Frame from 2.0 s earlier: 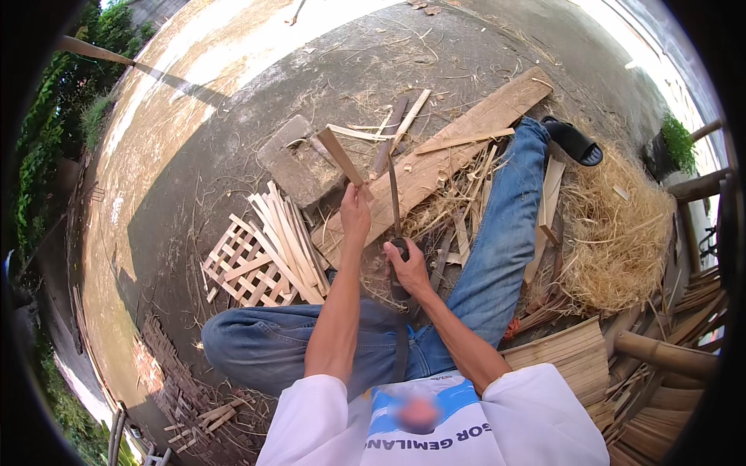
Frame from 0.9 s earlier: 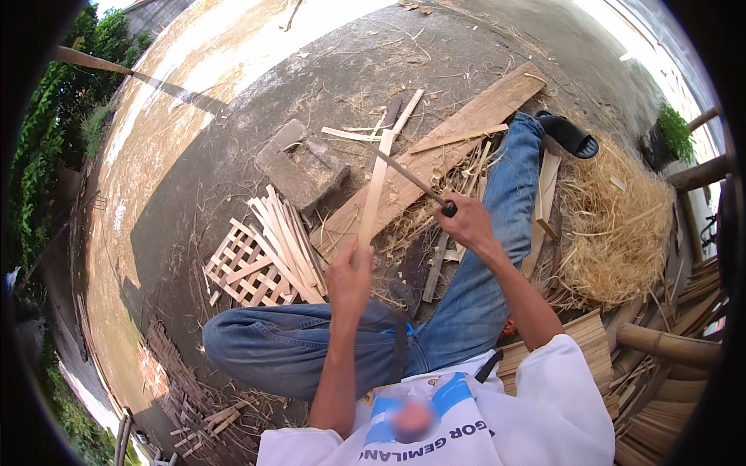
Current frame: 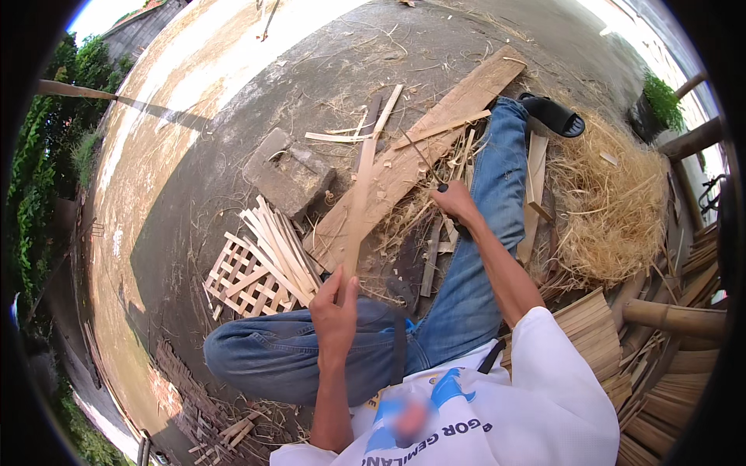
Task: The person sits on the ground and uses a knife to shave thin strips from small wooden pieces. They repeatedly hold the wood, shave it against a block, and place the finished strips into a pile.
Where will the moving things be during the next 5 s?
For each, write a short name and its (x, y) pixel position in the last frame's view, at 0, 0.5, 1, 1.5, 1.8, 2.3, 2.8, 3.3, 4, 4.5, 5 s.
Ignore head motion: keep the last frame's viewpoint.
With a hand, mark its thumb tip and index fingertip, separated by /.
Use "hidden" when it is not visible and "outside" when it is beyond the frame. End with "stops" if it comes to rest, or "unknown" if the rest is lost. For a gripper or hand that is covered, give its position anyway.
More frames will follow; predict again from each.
black-handled knife: (434, 175) (437, 176) (439, 203) (438, 200) (439, 192) (370, 235) (329, 247) (361, 238) (361, 239) (378, 234) (342, 242)
pale bamboo strip: (358, 212) (294, 239) hidden hidden hidden hidden hidden hidden hidden hidden hidden
bamboo strip with one dark side: (442, 128) (442, 128) (441, 126) (428, 132) (361, 124) (312, 197) (300, 203) (303, 202) stops
left hand: (351, 273)/(339, 257) (326, 257)/(296, 247) (384, 162)/(378, 162) (393, 150)/(387, 149) (305, 146)/(305, 151) (266, 212)/(276, 223) (254, 223)/(268, 234) (251, 223)/(270, 233) (254, 221)/(272, 233) (257, 218)/(273, 225) (260, 217)/(272, 212)
right hand: (431, 193)/(439, 203) (425, 195)/(432, 202) (425, 217)/(429, 224) (425, 213)/(432, 222) (427, 210)/(432, 214) (368, 253)/(379, 260) (336, 259)/(349, 270) (360, 253)/(372, 259) (366, 256)/(378, 258) (379, 248)/(390, 251) (346, 257)/(355, 259)

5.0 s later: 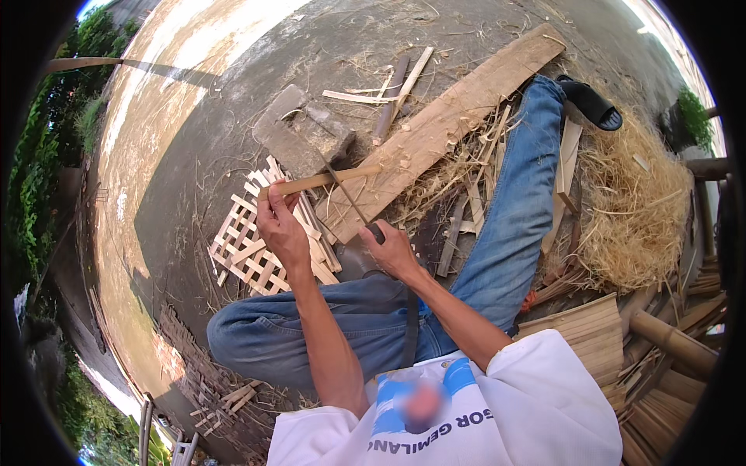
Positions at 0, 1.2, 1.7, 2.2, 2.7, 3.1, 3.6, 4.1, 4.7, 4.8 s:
black-handled knife: (358, 213) (395, 210) (394, 204) (418, 103) (351, 143) (357, 218) (384, 208) (385, 209) (398, 208) (368, 213)
bamboo strip with one dark side: (324, 178) (319, 179) (299, 165) (401, 127) (344, 170) (317, 178) (324, 184) (323, 179) (324, 177) (330, 175)
left hand: (268, 187)/(282, 181) (272, 184)/(268, 170) (231, 208)/(235, 192) (289, 179)/(279, 194) (311, 166)/(308, 151) (276, 180)/(271, 169) (275, 185)/(275, 176) (277, 181)/(278, 172) (283, 179)/(287, 170) (284, 178)/(288, 168)
right hand: (362, 230)/(371, 233) (390, 224)/(396, 238) (389, 216)/(393, 233) (386, 129)/(396, 132) (364, 179)/(382, 160) (361, 237)/(371, 245) (377, 220)/(389, 235) (387, 226)/(400, 235) (391, 227)/(401, 238) (377, 235)/(392, 239)

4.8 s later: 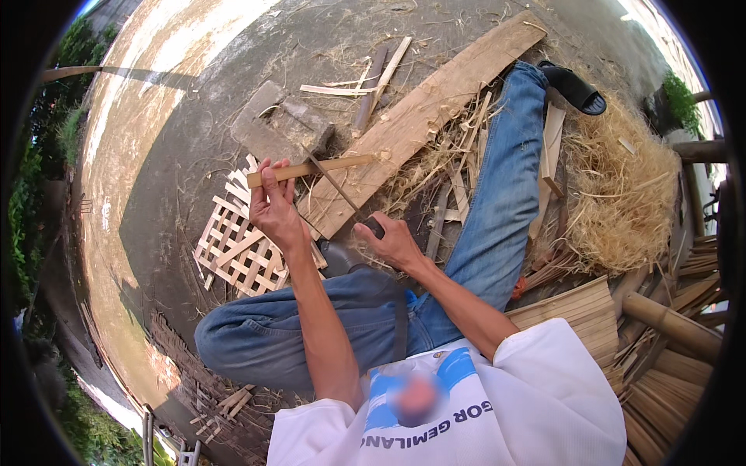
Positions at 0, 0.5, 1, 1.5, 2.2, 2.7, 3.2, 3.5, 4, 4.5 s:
black-handled knife: (352, 205) (392, 194) (394, 190) (342, 209) (394, 201) (382, 201) (384, 200) (358, 206) (383, 194) (396, 183)
bamboo strip with one dark side: (311, 168) (314, 166) (316, 167) (309, 172) (310, 169) (311, 163) (307, 165) (302, 169) (301, 164) (300, 186)
left hand: (265, 172)/(269, 162) (269, 166)/(271, 154) (282, 165)/(278, 160) (275, 167)/(278, 168) (276, 164)/(277, 163) (285, 164)/(270, 153) (282, 165)/(276, 159) (282, 166)/(277, 160) (282, 164)/(277, 158) (258, 172)/(260, 159)
right hand: (362, 227)/(377, 230) (383, 211)/(391, 221) (386, 206)/(388, 221) (350, 224)/(362, 238) (386, 215)/(394, 234) (380, 214)/(386, 232) (379, 212)/(384, 230) (362, 221)/(369, 235) (384, 211)/(389, 227) (386, 208)/(401, 207)

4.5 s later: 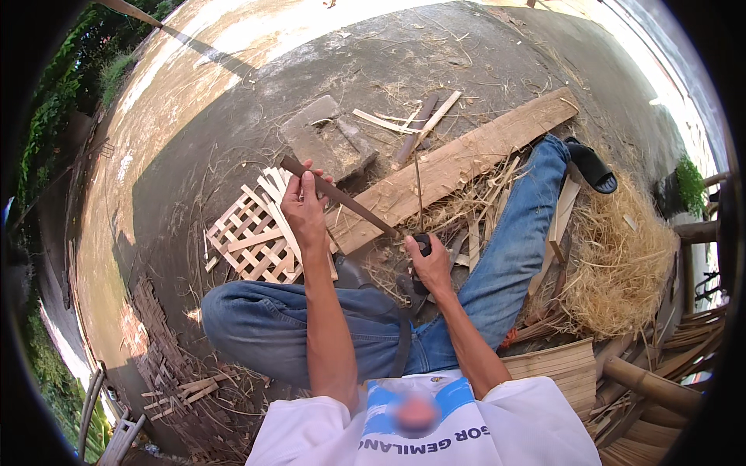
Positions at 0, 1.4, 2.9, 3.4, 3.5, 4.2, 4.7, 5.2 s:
black-handled knife: (421, 219) (433, 232) (443, 186) (448, 206) (428, 224) (427, 215) (379, 229) (403, 235)
bamboo strip with one dark side: (340, 197) (405, 203) (396, 238) (371, 215) (353, 195) (352, 173) (349, 179) (346, 179)
left hand: (307, 173)/(310, 163) (395, 245)/(393, 240) (390, 263)/(398, 257) (380, 241)/(381, 233) (380, 227)/(375, 219) (315, 153)/(314, 144) (320, 169)/(320, 164) (316, 170)/(316, 163)
right hand: (408, 239)/(419, 242) (446, 247)/(457, 241) (441, 212)/(447, 209) (434, 223)/(434, 235) (418, 243)/(416, 251) (415, 237)/(427, 238) (381, 243)/(384, 250) (404, 248)/(407, 258)

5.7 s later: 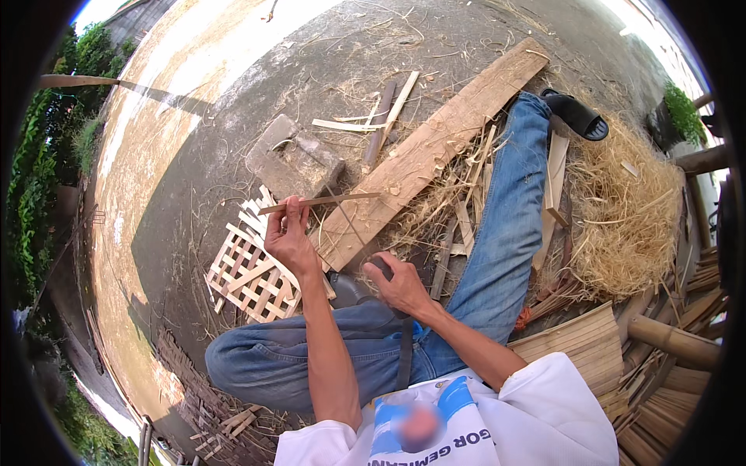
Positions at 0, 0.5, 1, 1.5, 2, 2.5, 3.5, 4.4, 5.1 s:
black-handled knife: (362, 245) (391, 239) (407, 235) (389, 240) (392, 238) (379, 245) (381, 240) (366, 248) (393, 207)
bamboo strip with one dark side: (319, 202) (319, 201) (313, 214) (309, 221) (310, 218) (313, 217) (314, 214) (311, 215) (318, 207)
left hand: (292, 202)/(289, 197) (288, 202)/(290, 199) (271, 219)/(271, 215) (268, 226)/(273, 225) (270, 224)/(273, 223) (270, 223)/(276, 220) (272, 219)/(276, 217) (271, 221)/(275, 219) (275, 219)/(281, 216)
right hand: (370, 266)/(376, 265) (390, 257)/(398, 258) (402, 246)/(406, 260) (387, 254)/(396, 266) (384, 255)/(391, 264) (378, 259)/(387, 265) (380, 256)/(387, 266) (365, 267)/(372, 275) (377, 228)/(382, 233)

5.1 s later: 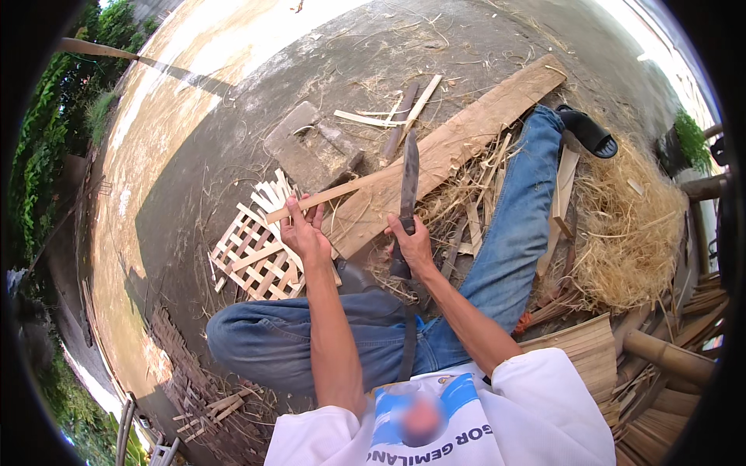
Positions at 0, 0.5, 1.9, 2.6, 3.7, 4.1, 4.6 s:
black-handled knife: (408, 199) (448, 123) (368, 239) (389, 231) (395, 228) (401, 226) (419, 220)
bamboo strip with one dark side: (335, 192) (400, 184) (346, 193) (332, 188) (331, 192) (330, 188) (330, 185)
left hand: (291, 199)/(297, 197) (373, 189)/(368, 197) (306, 185)/(297, 172) (290, 186)/(290, 174) (287, 187)/(293, 176) (292, 183)/(297, 172) (297, 182)/(302, 184)
right hand: (391, 217)/(394, 224) (416, 154)/(433, 147) (381, 264)/(384, 238) (392, 255)/(400, 234) (394, 243)/(403, 246) (404, 242)/(412, 247) (416, 229)/(409, 241)

